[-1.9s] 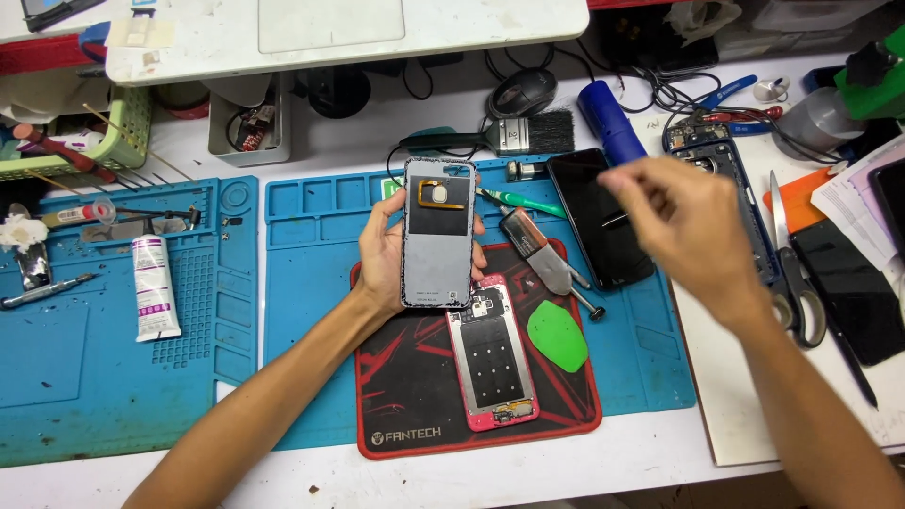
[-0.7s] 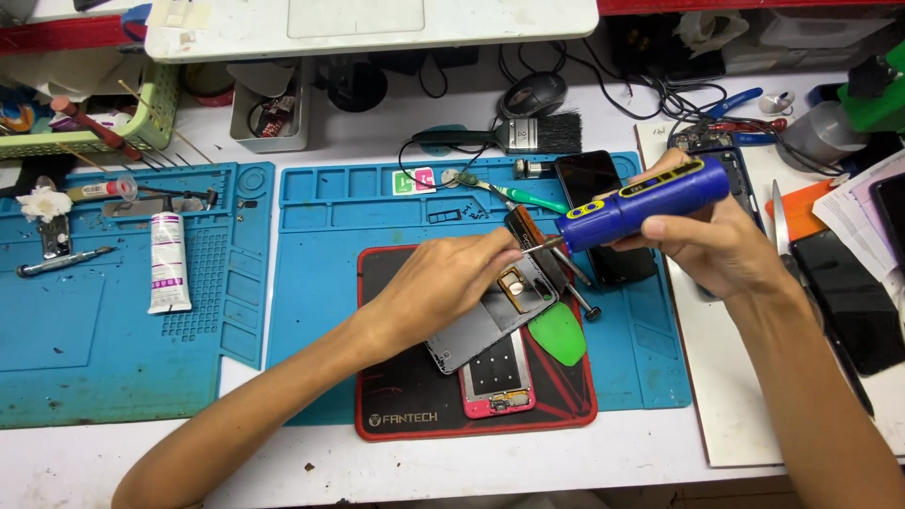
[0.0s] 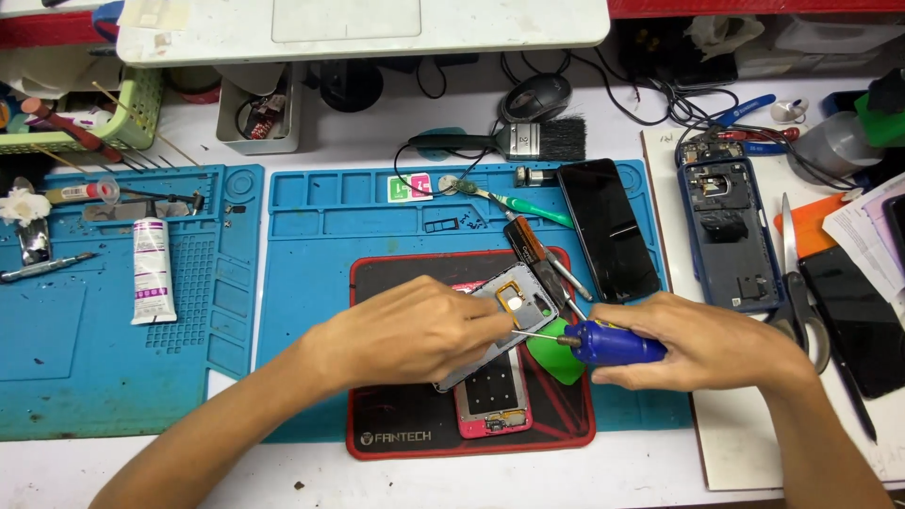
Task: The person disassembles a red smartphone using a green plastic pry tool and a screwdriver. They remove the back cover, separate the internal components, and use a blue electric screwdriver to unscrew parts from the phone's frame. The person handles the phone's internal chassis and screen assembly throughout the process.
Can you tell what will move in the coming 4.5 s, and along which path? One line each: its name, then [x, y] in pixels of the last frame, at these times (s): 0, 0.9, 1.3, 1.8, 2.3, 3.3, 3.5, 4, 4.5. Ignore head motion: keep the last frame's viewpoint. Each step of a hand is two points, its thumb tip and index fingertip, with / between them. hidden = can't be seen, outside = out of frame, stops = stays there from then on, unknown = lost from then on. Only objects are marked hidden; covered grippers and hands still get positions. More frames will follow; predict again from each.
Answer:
blue electric screwdriver: [625, 345] [636, 312] [621, 322] [622, 326] [636, 322] [633, 318] [639, 321] [642, 328] [654, 343]
left hand: [495, 343]/[480, 333] [487, 328]/[473, 280] [520, 311]/[507, 303] [516, 328]/[500, 324] [520, 321]/[509, 322] [525, 313]/[514, 305] [520, 322]/[517, 314] [515, 327]/[505, 330] [520, 349]/[505, 355]
right hand: [596, 385]/[604, 357] [611, 344]/[626, 316] [598, 351]/[600, 324] [602, 358]/[595, 326] [611, 358]/[607, 326] [603, 358]/[599, 312] [609, 363]/[602, 316] [622, 372]/[606, 319] [635, 394]/[610, 329]

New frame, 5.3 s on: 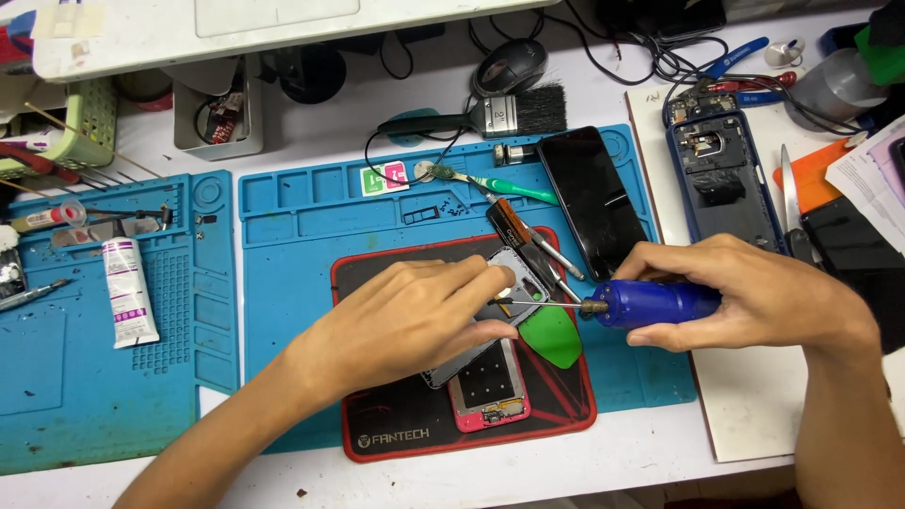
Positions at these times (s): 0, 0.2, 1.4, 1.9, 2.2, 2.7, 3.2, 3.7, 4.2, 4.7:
blue electric screwdriver: [653, 304] [642, 321] [667, 309] [636, 361] [668, 395] [670, 387] [656, 382] [621, 341] [670, 394] [679, 410]
left hand: [510, 337]/[496, 292] [482, 320]/[479, 334] [483, 343]/[460, 292] [488, 356]/[489, 368] [501, 397]/[483, 421] [469, 395]/[479, 398] [464, 405]/[461, 408] [437, 336]/[473, 343] [460, 408]/[454, 437] [457, 424]/[447, 456]
right hand: [636, 346]/[619, 301] [617, 361]/[595, 319] [649, 353]/[624, 319] [615, 414]/[614, 366] [656, 443]/[656, 405] [654, 434]/[653, 398] [644, 429]/[632, 397] [597, 386]/[590, 355] [655, 448]/[650, 418] [667, 465]/[656, 430]

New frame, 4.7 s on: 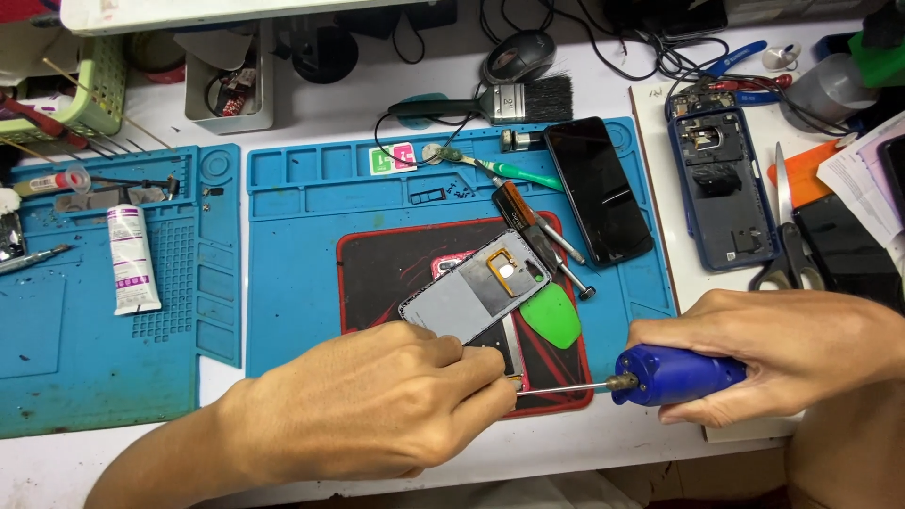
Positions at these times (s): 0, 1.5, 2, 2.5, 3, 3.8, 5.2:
gray phone back cover: [475, 291] [475, 291] [481, 297] [490, 237] [436, 175] [450, 191] [461, 196]
blue electric screwdriver: [679, 376] [650, 247] [607, 200] [642, 199] [606, 237] [611, 228] [616, 228]
left hand: [468, 378]/[458, 406] [323, 161]/[321, 141] [484, 322]/[468, 241] [487, 245]/[489, 219] [458, 209]/[437, 149] [416, 186]/[484, 246] [432, 199]/[477, 260]
right hand: [667, 426]/[655, 397] [638, 278]/[616, 231] [586, 229]/[618, 178] [603, 217]/[629, 191] [585, 254]/[592, 232] [587, 253]/[594, 200] [591, 250]/[609, 206]

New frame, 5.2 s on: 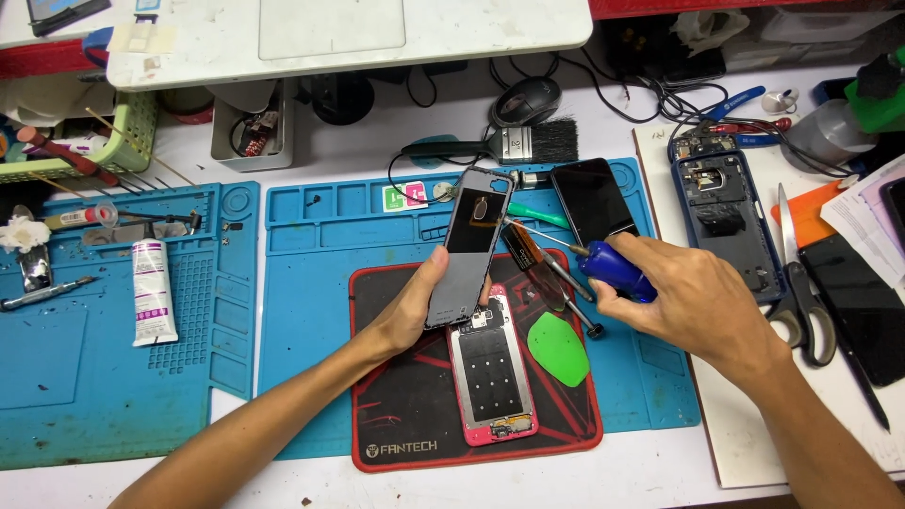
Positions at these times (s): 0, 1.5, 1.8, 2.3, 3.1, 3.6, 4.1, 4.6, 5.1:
gray phone back cover: [470, 247] [459, 241] [463, 244] [464, 242] [463, 242] [461, 241] [461, 239] [459, 238] [444, 234]
blue electric screwdriver: [619, 271] [621, 273] [614, 278] [613, 282] [610, 290] [612, 289] [610, 292] [607, 294] [616, 283]
left hand: [442, 246]/[484, 303] [425, 234]/[489, 272] [431, 236]/[494, 273] [429, 237]/[493, 269] [428, 235]/[489, 278] [427, 235]/[487, 288] [427, 235]/[488, 279] [425, 233]/[489, 271] [455, 265]/[484, 269]
right hand: [596, 293]/[613, 250] [599, 298]/[607, 248] [591, 298]/[601, 253] [588, 304]/[602, 265] [587, 309]/[602, 278] [588, 309]/[602, 276] [585, 313]/[601, 280] [585, 316]/[599, 286] [594, 305]/[601, 259]

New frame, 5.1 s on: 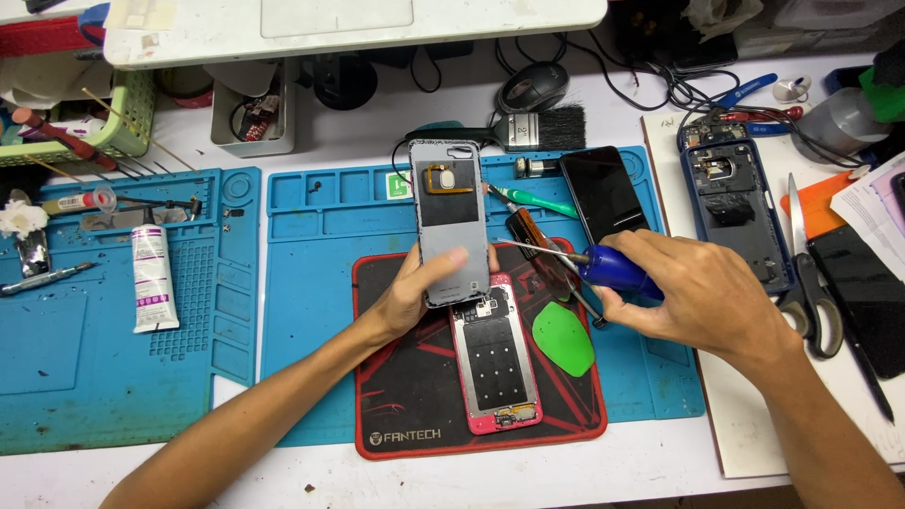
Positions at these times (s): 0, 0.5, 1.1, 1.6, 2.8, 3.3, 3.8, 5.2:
gray phone back cover: [450, 222] [452, 211] [455, 212] [446, 205] [423, 191] [422, 190] [423, 190] [433, 198]
left hand: [462, 253]/[491, 258] [473, 243]/[481, 257] [475, 248]/[482, 253] [469, 241]/[475, 252] [469, 235]/[477, 216] [466, 233]/[475, 215] stops

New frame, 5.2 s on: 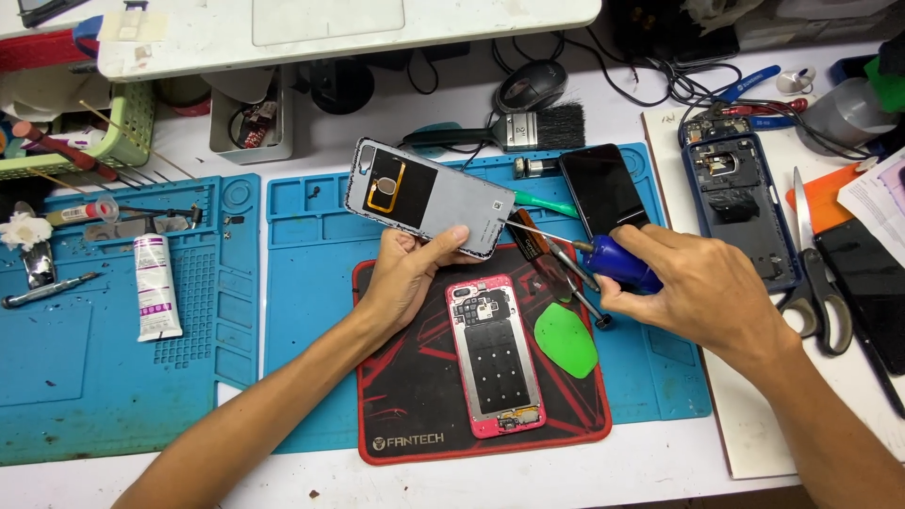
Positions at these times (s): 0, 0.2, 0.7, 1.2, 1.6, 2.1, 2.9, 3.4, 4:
blue electric screwdriver: [625, 264] [623, 269] [622, 269] [612, 274] [610, 278] [604, 282] [596, 289] [589, 294] [616, 273]
left hand: [463, 234]/[468, 213] [463, 233]/[473, 230] [454, 224]/[458, 227] [459, 230]/[468, 223] [460, 230]/[464, 237] [458, 230]/[466, 219] [450, 224]/[465, 216] [453, 223]/[469, 215] [460, 228]/[472, 229]
right hand: [603, 284]/[620, 245] [600, 288]/[618, 255] [604, 285]/[620, 253] [592, 291]/[608, 257] [585, 297]/[605, 262] [582, 306]/[601, 269] [574, 313]/[593, 271] [570, 316]/[590, 278] [596, 288]/[613, 254]

